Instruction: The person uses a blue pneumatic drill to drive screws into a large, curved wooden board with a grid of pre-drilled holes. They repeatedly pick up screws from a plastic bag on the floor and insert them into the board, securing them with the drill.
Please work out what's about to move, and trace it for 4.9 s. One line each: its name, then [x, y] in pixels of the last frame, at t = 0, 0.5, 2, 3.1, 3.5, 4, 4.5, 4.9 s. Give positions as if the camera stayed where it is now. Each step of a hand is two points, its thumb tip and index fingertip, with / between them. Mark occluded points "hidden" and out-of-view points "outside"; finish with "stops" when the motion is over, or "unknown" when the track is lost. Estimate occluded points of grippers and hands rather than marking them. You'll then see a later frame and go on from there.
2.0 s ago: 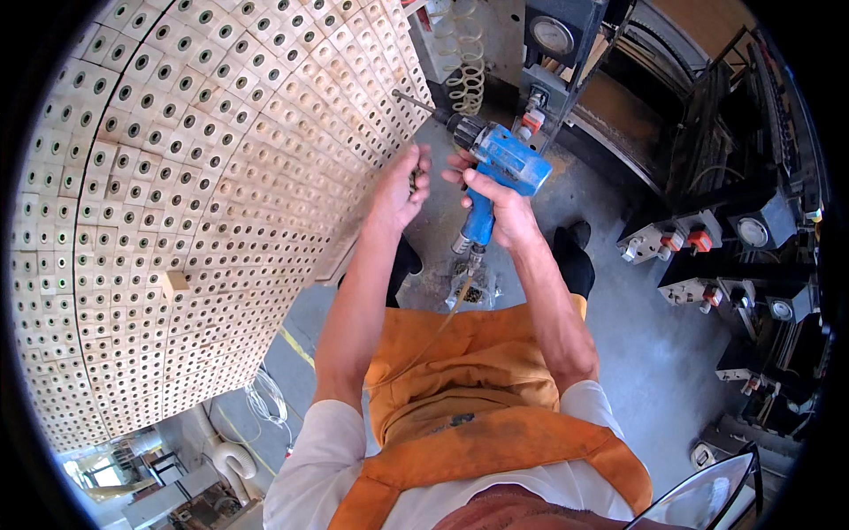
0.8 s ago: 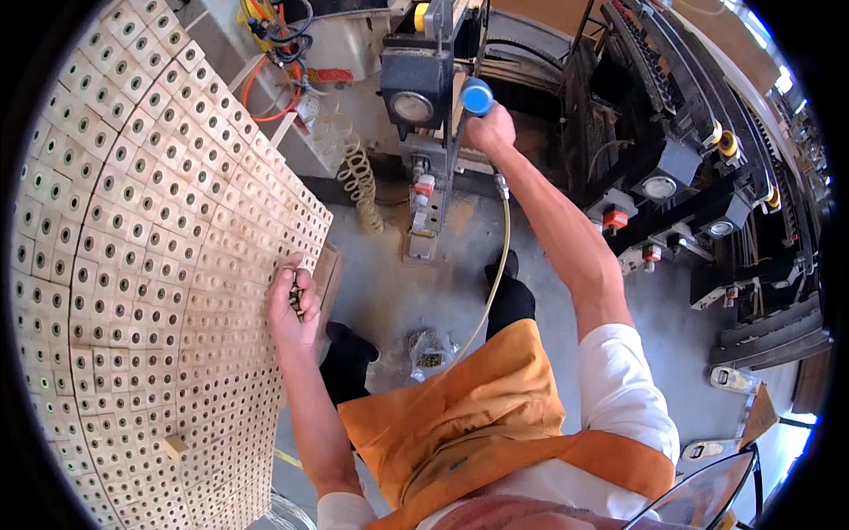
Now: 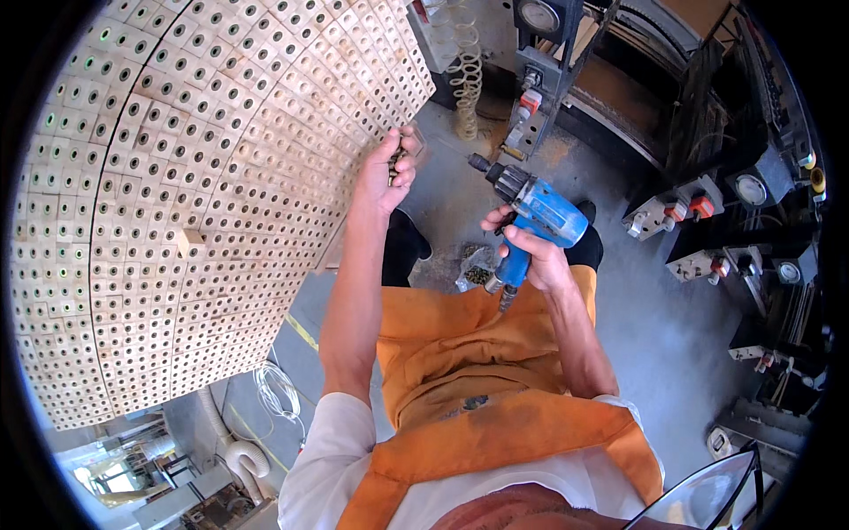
blue pneumatic drill: [537, 209] [531, 215] [497, 125] [490, 226] [464, 214] [460, 201] [455, 197] [478, 237]
handful of brass screw inserts: [395, 164] [425, 159] [414, 199] [400, 198] [390, 189] [409, 271] [377, 258] [375, 211]
left hand: [395, 133]/[409, 130] [428, 129]/[438, 135] [416, 176]/[427, 171] [398, 171]/[409, 173] [384, 162]/[393, 158] [411, 251]/[423, 247] [374, 236]/[386, 236] [371, 185]/[383, 184]
right hand: [510, 227]/[503, 208] [500, 229]/[498, 209] [470, 140]/[468, 131] [465, 240]/[463, 230] [440, 224]/[440, 214] [435, 211]/[435, 204] [432, 206]/[430, 199] [455, 253]/[452, 244]

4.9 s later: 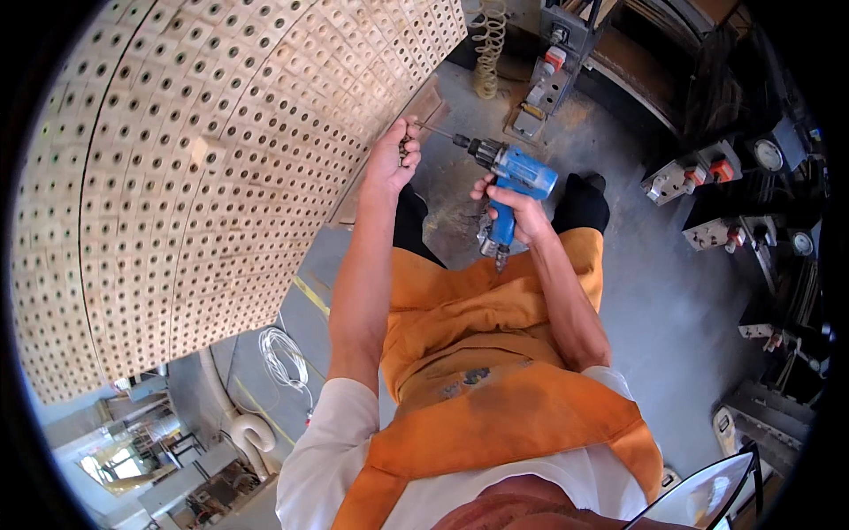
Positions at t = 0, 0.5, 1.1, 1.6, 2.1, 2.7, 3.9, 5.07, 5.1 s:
blue pneumatic drill: [515, 172] [511, 174] [483, 156] [485, 154] [503, 174] [506, 178] [486, 171] [503, 185] [502, 185]
left hand: [401, 119]/[413, 119] [414, 111]/[425, 116] [413, 130]/[424, 129] [403, 141]/[414, 138] [397, 120]/[410, 122] [399, 121]/[414, 124] [401, 112]/[413, 111] [395, 137]/[404, 139] [396, 135]/[405, 137]
right hand: [491, 187]/[487, 180] [485, 185]/[482, 176] [457, 163]/[457, 157] [460, 160]/[458, 154] [478, 188]/[474, 178] [480, 193]/[477, 183] [460, 179]/[458, 171] [476, 198]/[473, 187] [476, 199]/[473, 188]

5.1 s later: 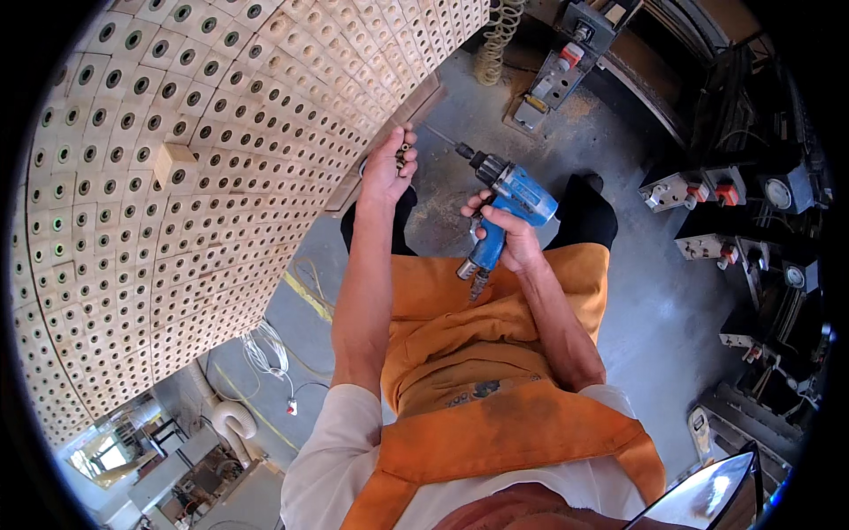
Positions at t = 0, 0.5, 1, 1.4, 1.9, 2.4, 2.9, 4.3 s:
blue pneumatic drill: [516, 195] [512, 196] [487, 179] [487, 178] [504, 201] [504, 202] [481, 192] [491, 209]
handful of brass screw inserts: [402, 156] [408, 153] [408, 157] [410, 188] [398, 156] [399, 157] [394, 154] [397, 163]
left hand: [398, 127]/[408, 130] [411, 117]/[422, 123] [405, 129]/[417, 129] [404, 161]/[416, 164] [390, 127]/[403, 129] [402, 123]/[413, 131] [384, 123]/[400, 116] [376, 131]/[399, 139]
right hand: [487, 208]/[484, 195] [482, 209]/[479, 196] [457, 189]/[456, 178] [457, 186]/[456, 175] [476, 215]/[473, 202] [478, 216]/[474, 203] [455, 202]/[451, 192] [463, 221]/[458, 208]

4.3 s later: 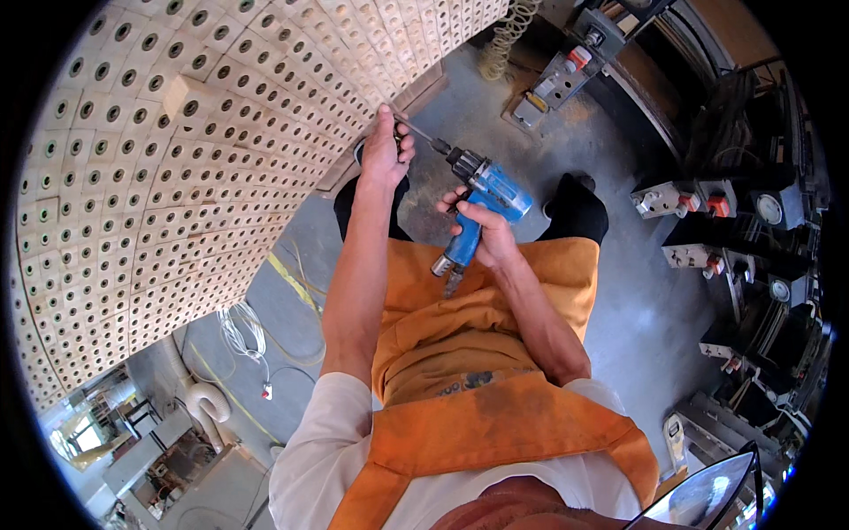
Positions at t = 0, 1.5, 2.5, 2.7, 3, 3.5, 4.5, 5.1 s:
blue pneumatic drill: [491, 193] [468, 183] [489, 202] [479, 193] [472, 182] [466, 179] [476, 180] [469, 173]
handful of brass screw inserts: [398, 142] [391, 162] [379, 148] [385, 136] [388, 130] [392, 183] [377, 128] [390, 174]
left hand: [382, 107]/[403, 118] [390, 135]/[402, 135] [380, 114]/[393, 123] [378, 106]/[395, 106] [376, 99]/[394, 98] [388, 157]/[401, 157] [369, 97]/[388, 95] [384, 144]/[398, 145]
right hand: [462, 204]/[458, 190] [437, 189]/[438, 180] [459, 216]/[456, 201] [446, 202]/[446, 190] [438, 190]/[439, 180] [430, 189]/[432, 178] [438, 191]/[438, 178] [431, 186]/[433, 173]

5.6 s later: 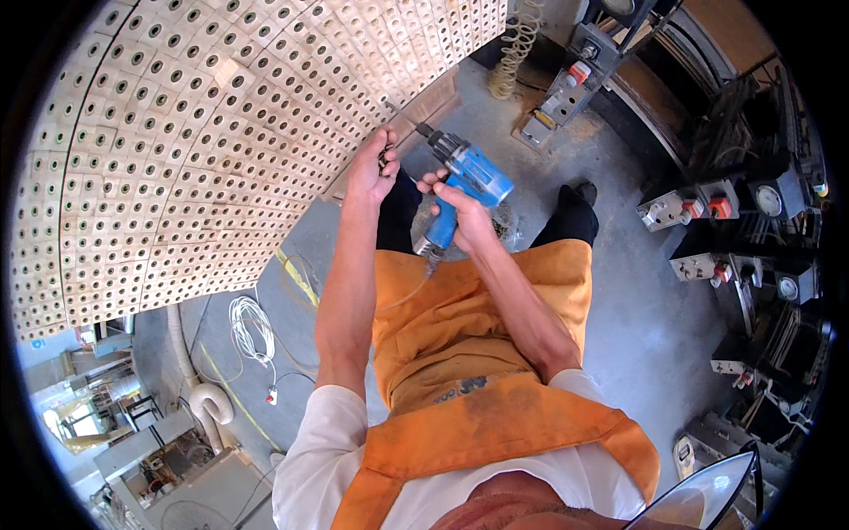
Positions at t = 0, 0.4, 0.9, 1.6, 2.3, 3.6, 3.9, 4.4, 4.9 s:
blue pneumatic drill: [471, 175] [495, 186] [484, 171] [477, 166] [507, 180] [489, 160] [510, 181] [507, 184] [500, 175]
handful of brass screw inserts: [383, 158] [387, 141] [401, 130] [404, 172] [401, 134] [409, 175] [396, 140] [404, 134] [408, 118]
left hand: [379, 130]/[391, 127] [393, 108]/[404, 116] [396, 104]/[410, 103] [404, 143]/[416, 143] [402, 105]/[415, 113] [406, 147]/[418, 155] [392, 103]/[404, 113] [417, 102]/[421, 114] [411, 83]/[423, 91]
right hand: [438, 186]/[440, 173] [467, 198]/[465, 185] [453, 179]/[454, 168] [446, 175]/[449, 164] [480, 194]/[477, 181] [460, 167]/[461, 156] [476, 193]/[475, 177] [477, 198]/[477, 184] [468, 182]/[469, 169]

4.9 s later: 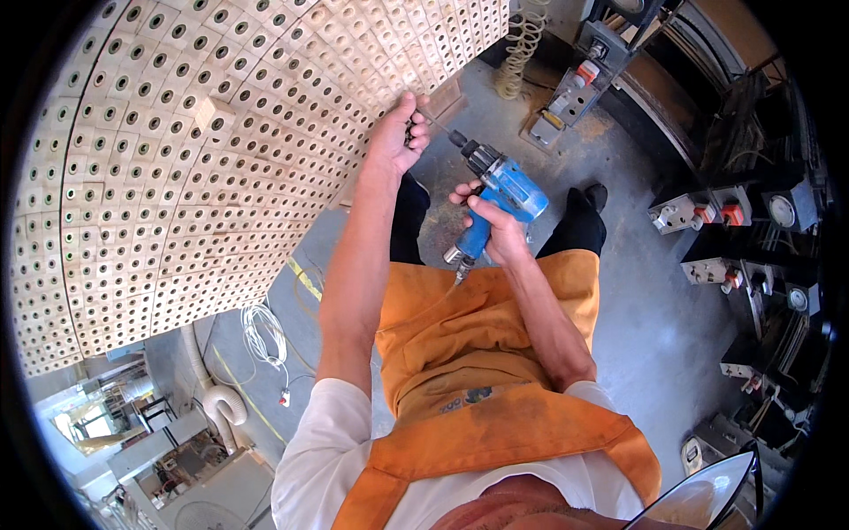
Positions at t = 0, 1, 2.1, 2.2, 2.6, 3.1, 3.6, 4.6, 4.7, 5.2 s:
blue pneumatic drill: [505, 191] [491, 169] [488, 182] [487, 179] [482, 176] [504, 197] [514, 199] [494, 161] stops
handful of brass screw inserts: [409, 131] [414, 173] [401, 135] [402, 135] [404, 175] [393, 162] [397, 146] [400, 127] [400, 137] [406, 160]
left hand: [410, 95]/[424, 102] [415, 139]/[424, 148] [396, 107]/[410, 102] [398, 111]/[412, 107] [401, 149]/[414, 153] [387, 131]/[403, 139] [403, 109]/[417, 117] [399, 96]/[409, 100] [406, 107]/[415, 108] [407, 127]/[420, 124]
right hand: [472, 199]/[473, 184] [456, 179]/[459, 166] [455, 192]/[456, 179] [452, 190]/[454, 177] [449, 187]/[451, 175] [471, 207]/[471, 192] [482, 214]/[480, 198] [461, 175]/[460, 162] stops

